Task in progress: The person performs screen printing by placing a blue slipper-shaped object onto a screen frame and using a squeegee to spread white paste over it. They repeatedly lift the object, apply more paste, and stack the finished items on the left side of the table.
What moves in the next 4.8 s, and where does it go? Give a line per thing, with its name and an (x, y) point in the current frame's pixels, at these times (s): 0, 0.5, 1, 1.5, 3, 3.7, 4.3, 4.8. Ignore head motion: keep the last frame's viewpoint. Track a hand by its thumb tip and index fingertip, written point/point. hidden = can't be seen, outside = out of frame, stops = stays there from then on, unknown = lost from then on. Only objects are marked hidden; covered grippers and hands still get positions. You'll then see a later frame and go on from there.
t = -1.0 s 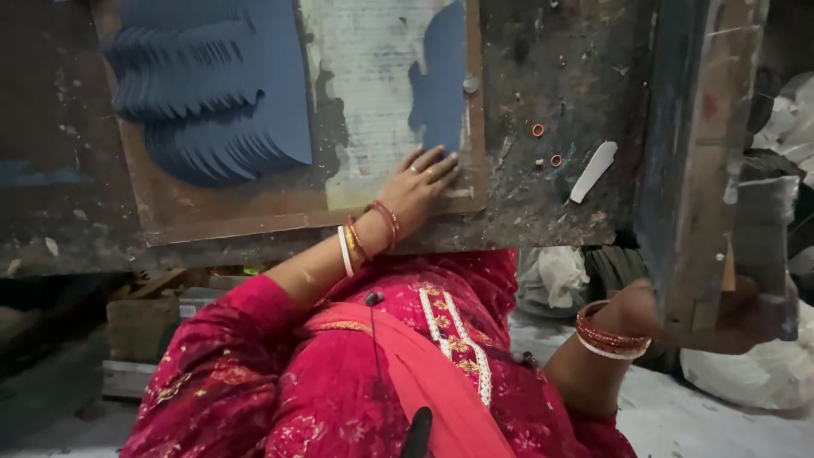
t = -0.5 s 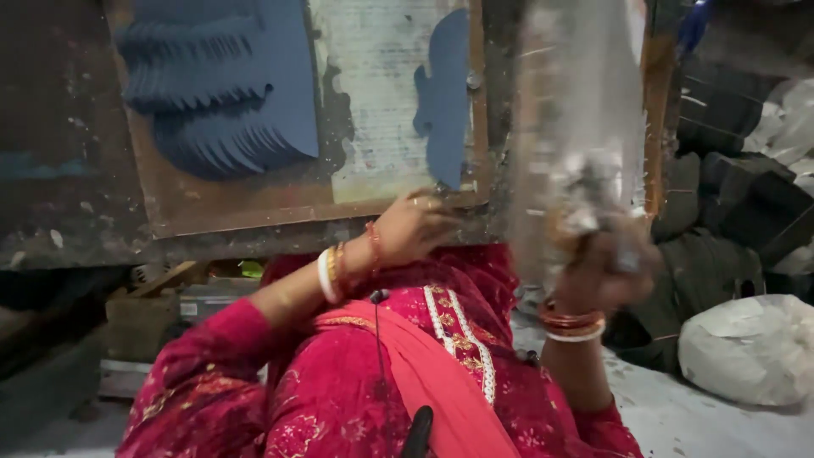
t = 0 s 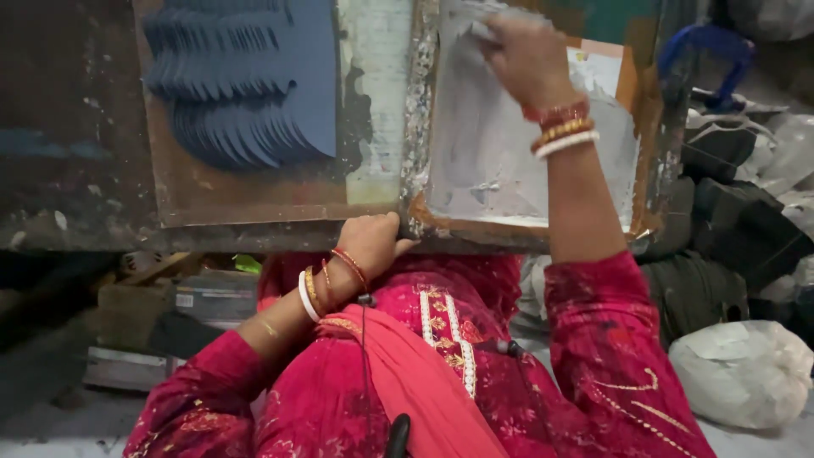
wooden screen printing frame: (541, 114) (547, 120) (670, 141) (706, 137) (731, 167) (650, 150) (548, 109) (548, 109)
flat grey squeegee: (483, 28) (465, 233) (711, 250) (749, 245) (788, 265) (687, 231) (471, 159) (478, 80)
blue slipper-shaped piece: hidden hidden hidden hidden (485, 20) (481, 110) stops
left hand: (413, 244)/(389, 233) (415, 251)/(390, 239) (434, 94)/(427, 90) outside (463, 121)/(484, 103) (462, 213)/(468, 201) (420, 229)/(385, 220) (420, 236)/(387, 225)
right hand: (485, 58)/(488, 45) (475, 251)/(461, 230) (703, 284)/(718, 272) (743, 281)/(750, 279) (751, 303)/(795, 325) (670, 265)/(698, 267) (483, 160)/(477, 145) (484, 97)/(476, 76)

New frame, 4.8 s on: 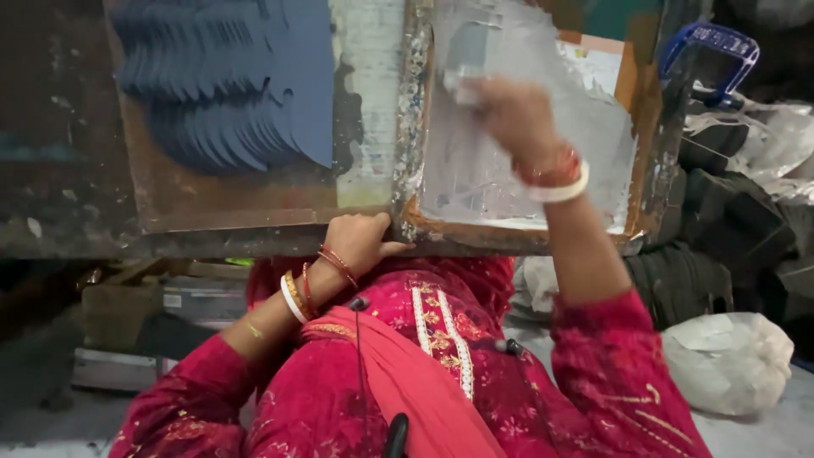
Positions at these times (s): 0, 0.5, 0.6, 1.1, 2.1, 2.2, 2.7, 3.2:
wooden screen printing frame: (539, 114) (558, 137) (583, 147) (699, 151) (717, 182) (721, 180) (646, 159) (549, 114)
flat grey squeegee: (466, 84) (531, 231) (572, 257) (742, 273) (779, 281) (785, 285) (680, 242) (531, 13)
blue slipper-shaped piece: hidden hidden hidden hidden (469, 36) (470, 59) (461, 109) hidden
left hand: (410, 244)/(377, 232) (437, 266)/(414, 251) (473, 278)/(459, 261) (434, 61)/(428, 52) (470, 126)/(478, 108) (461, 163)/(475, 140) (447, 219)/(467, 204) (420, 248)/(392, 232)
right hand: (472, 102)/(464, 80) (524, 250)/(516, 233) (555, 251)/(562, 243) (728, 303)/(738, 291) (740, 318)/(770, 324) (743, 318)/(778, 336) (692, 284)/(719, 279) (531, 23)/(532, 14)

